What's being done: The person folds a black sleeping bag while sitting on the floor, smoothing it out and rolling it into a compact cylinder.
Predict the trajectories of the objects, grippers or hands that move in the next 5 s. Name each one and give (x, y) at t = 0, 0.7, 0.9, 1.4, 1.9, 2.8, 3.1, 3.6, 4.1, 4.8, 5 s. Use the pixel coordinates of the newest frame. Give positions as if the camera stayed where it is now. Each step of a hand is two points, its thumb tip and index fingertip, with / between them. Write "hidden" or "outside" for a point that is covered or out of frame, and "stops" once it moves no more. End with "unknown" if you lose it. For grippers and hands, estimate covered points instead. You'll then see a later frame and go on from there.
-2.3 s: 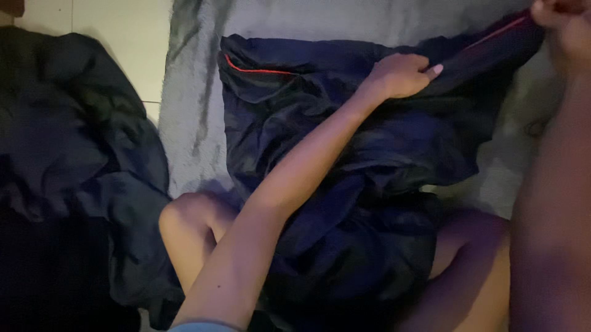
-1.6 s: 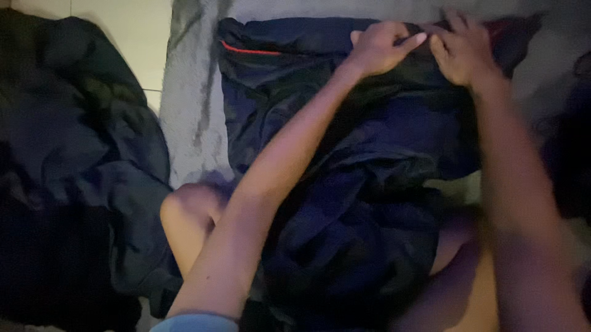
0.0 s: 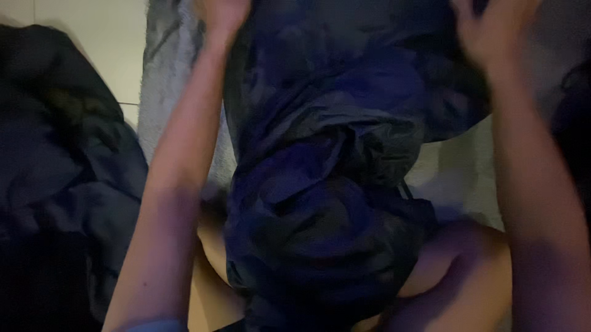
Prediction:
black sleeping bag with red trim: hidden (349, 122) (349, 118) (353, 127) (357, 124) (357, 125) (356, 123) (352, 118) (353, 110) (340, 133) (341, 119)

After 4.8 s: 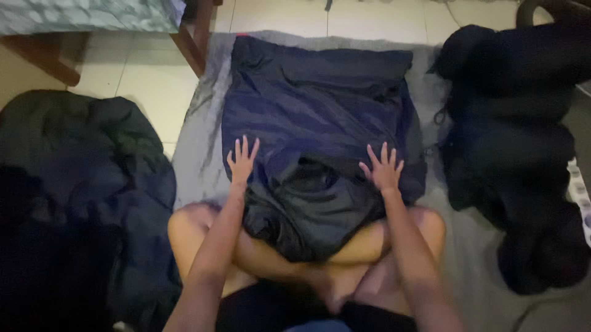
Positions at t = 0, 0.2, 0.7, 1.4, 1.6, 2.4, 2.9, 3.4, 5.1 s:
black sleeping bag with red trim: (319, 143) (319, 132) (328, 129) (336, 129) (334, 126) (334, 123) (340, 135) (339, 127) (317, 137)
left hand: (253, 149)/(263, 136) (249, 139)/(249, 131) (304, 204)/(314, 189) (285, 168)/(282, 166) (301, 156)/(299, 143) (242, 104)/(237, 102) (307, 157)/(321, 144) (352, 185)/(372, 155) (148, 59)/(102, 38)
right hand: (360, 161)/(367, 143) (353, 140)/(359, 139) (376, 187)/(364, 168) (378, 155)/(387, 136) (379, 176)/(377, 136) (376, 147)/(373, 135) (356, 175)/(349, 131) (376, 180)/(354, 146) (385, 176)/(381, 156)

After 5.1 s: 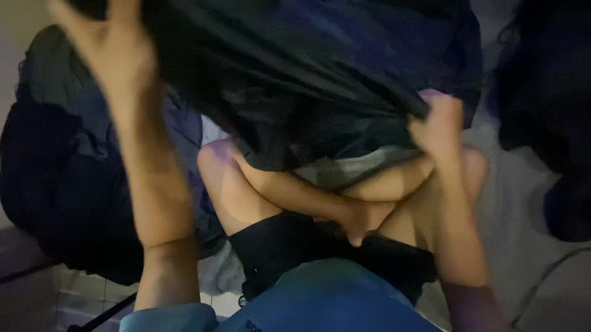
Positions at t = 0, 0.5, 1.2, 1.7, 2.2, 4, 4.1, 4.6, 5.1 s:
black sleeping bag with red trim: (332, 74) (346, 138) (353, 76) (354, 72) (347, 85) hidden (353, 69) (353, 66) (352, 73)
left hand: outside outside (249, 100)/(246, 110) (217, 105)/(215, 95) (209, 138)/(215, 139) unknown
right hand: (414, 118)/(410, 96) (546, 182)/(556, 186) (408, 118)/(422, 108) (445, 130)/(449, 111) (489, 184)/(486, 182) unknown

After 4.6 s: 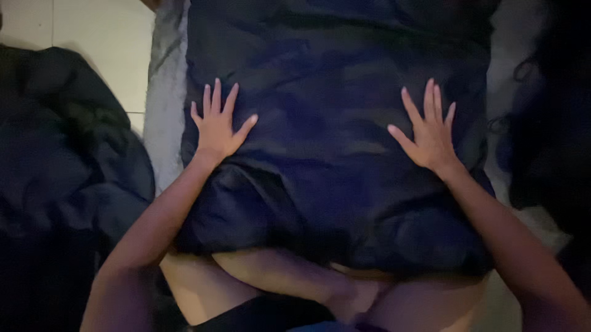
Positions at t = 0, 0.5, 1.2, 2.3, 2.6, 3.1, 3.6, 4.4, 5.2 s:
black sleeping bag with red trim: (337, 115) (337, 128) (330, 149) (334, 201) (352, 138) (346, 129) (339, 127) (343, 125) (348, 125)
left hand: (256, 121)/(237, 89) (265, 175)/(255, 148) (169, 259)/(171, 250) outside/(139, 323) (146, 77)/(151, 63) (247, 119)/(228, 87) (222, 86)/(203, 63) (272, 106)/(235, 73) (340, 141)/(315, 95)
right hand: (395, 127)/(411, 87) (381, 175)/(386, 138) (425, 261)/(428, 227) (557, 268)/(545, 269) (527, 96)/(525, 78) (415, 115)/(447, 79) (439, 93)/(465, 66) (385, 110)/(414, 75) (332, 140)/(356, 92)

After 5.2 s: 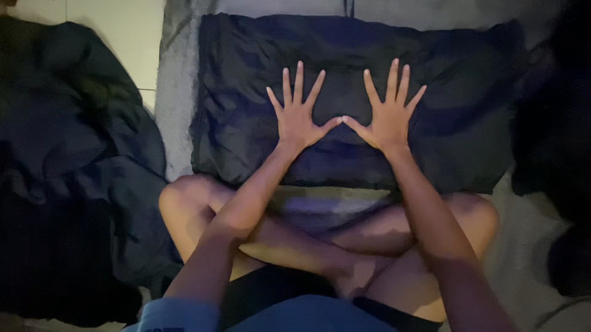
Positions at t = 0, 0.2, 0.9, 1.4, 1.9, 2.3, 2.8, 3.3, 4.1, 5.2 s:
black sleeping bag with red trim: (356, 103) (356, 106) (354, 104) (352, 103) (351, 103) (374, 80) (369, 83) (291, 81) (290, 82) (303, 79)
left hand: (346, 119)/(323, 72) (345, 123)/(325, 71) (248, 97)/(222, 69) (220, 112)/(207, 126) (219, 96)/(211, 95) (238, 82)/(234, 89) (259, 105)/(237, 81) (247, 102)/(263, 89) (246, 129)/(213, 86) (246, 114)/(211, 101)
right hand: (339, 118)/(365, 69) (344, 120)/(365, 69) (433, 96)/(474, 66) (448, 124)/(477, 133) (455, 113)/(481, 121) (479, 98)/(504, 105) (482, 111)/(511, 109) (332, 68)/(324, 53) (318, 107)/(360, 83) (288, 144)/(294, 139)

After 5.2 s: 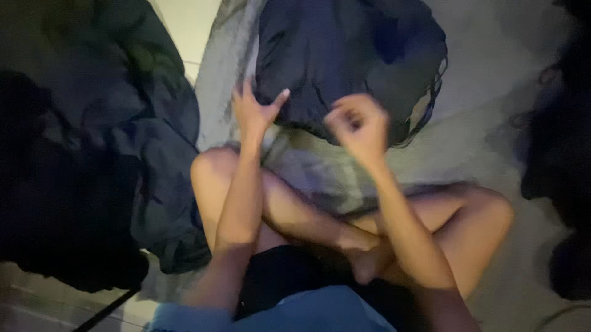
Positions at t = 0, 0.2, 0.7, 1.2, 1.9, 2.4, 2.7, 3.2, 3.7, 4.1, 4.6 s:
black sleeping bag with red trim: (349, 65) (349, 69) (339, 71) (336, 62) (387, 59) (401, 72) (389, 74) (385, 76) (386, 68) (385, 58) (385, 77)
left hand: (287, 93)/(254, 79) (294, 70)/(274, 62) (274, 49)/(257, 43) (275, 29)/(258, 38) (353, 89)/(330, 44) (333, 121)/(346, 88) (321, 109)/(342, 91) (346, 104)/(362, 89) (338, 99)/(359, 80) (355, 106)/(367, 77) (341, 118)/(348, 106)
right hand: (329, 119)/(335, 115) (380, 88)/(446, 75) (383, 58)/(442, 26) (370, 23)/outside (429, 81)/(430, 104) (400, 142)/(418, 96) (402, 139)/(411, 100) (406, 125)/(406, 104) (401, 112)/(396, 89) (398, 94)/(396, 78) (385, 144)/(392, 110)

